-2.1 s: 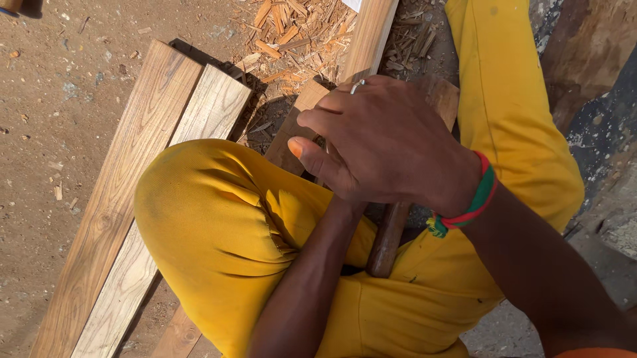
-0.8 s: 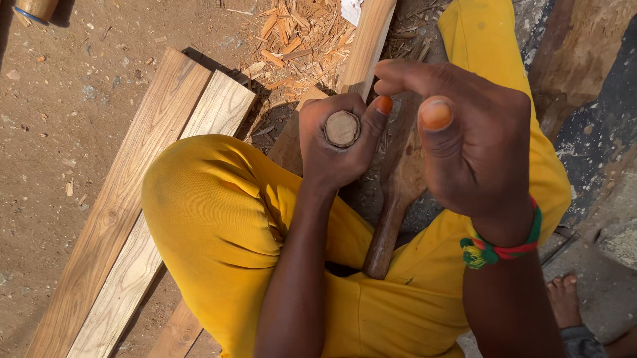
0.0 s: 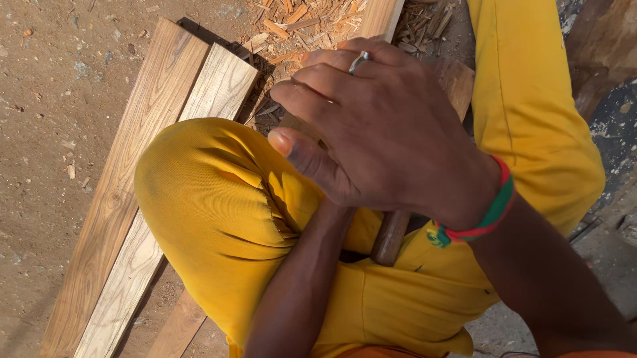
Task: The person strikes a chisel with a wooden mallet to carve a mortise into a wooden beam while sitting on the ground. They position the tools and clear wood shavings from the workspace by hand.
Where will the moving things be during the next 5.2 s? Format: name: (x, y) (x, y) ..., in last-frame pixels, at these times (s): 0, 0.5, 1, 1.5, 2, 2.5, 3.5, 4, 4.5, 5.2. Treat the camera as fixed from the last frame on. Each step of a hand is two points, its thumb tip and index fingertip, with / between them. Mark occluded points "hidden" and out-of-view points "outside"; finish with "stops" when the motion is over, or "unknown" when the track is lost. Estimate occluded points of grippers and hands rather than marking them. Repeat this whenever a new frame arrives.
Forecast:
chisel with round wooden handle: (369, 135) (383, 131) (394, 127) (437, 214) (351, 125) hidden hidden hidden (348, 136) hidden
left hand: (384, 129)/(383, 129) (373, 123)/(381, 112) (424, 145)/(413, 132) (467, 206)/(439, 204) (393, 102)/(378, 132) (384, 108)/(380, 114) (388, 113)/(381, 86) (415, 133)/(409, 103) (396, 105)/(373, 140) (348, 142)/(363, 121)
right hand: (237, 134)/(268, 86) (281, 118)/(332, 138) (416, 101)/(383, 101) (505, 94)/(464, 98) (481, 92)/(442, 93) (306, 170)/(300, 93) (304, 88)/(349, 122) (361, 103)/(366, 115) (578, 115)/(499, 106) (294, 168)/(295, 108)

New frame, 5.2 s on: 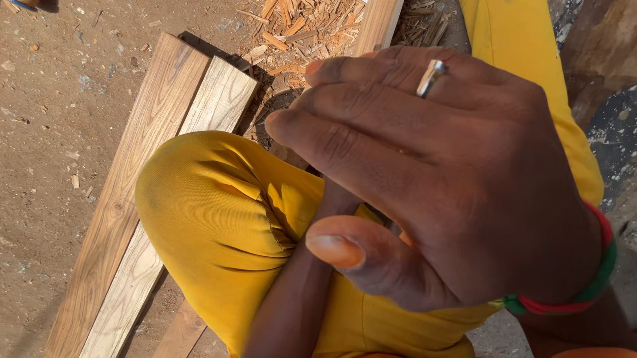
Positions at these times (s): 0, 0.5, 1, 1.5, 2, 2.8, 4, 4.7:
left hand: (349, 142)/(364, 122) (360, 112)/(396, 95) (376, 124)/(394, 95) (387, 116)/(375, 143) (312, 137)/(349, 116) (353, 156)/(373, 134) (381, 105)/(367, 136) (389, 116)/(370, 135)
right hand: (291, 168)/(294, 110) (288, 135)/(327, 127) (299, 126)/(310, 96) (468, 171)/(423, 103) (291, 164)/(301, 139) (278, 142)/(286, 129) (474, 88)/(445, 111) (358, 198)/(364, 135)

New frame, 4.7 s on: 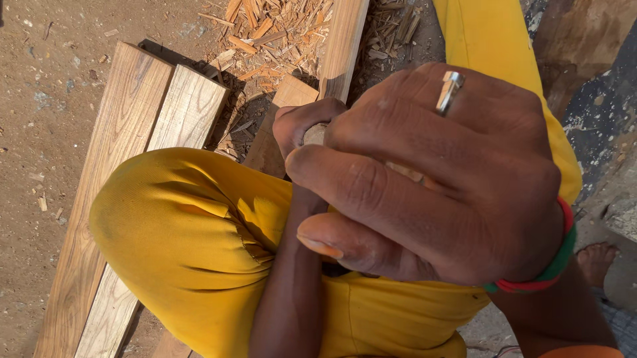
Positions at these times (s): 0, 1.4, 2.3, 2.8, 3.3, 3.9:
chisel with round wooden handle: (316, 135) hidden (312, 146) (324, 144) (344, 140) hidden
left hand: (364, 119)/(345, 140) (358, 83)/(358, 100) (363, 115)/(346, 148) (376, 115)/(358, 144) (370, 121)/(366, 106) (348, 100)/(360, 76)
right hand: (328, 241)/(332, 159) (351, 127)/(333, 98) (421, 72)/(397, 74) (424, 72)/(399, 74) (331, 267)/(306, 144) (260, 132)/(325, 151)

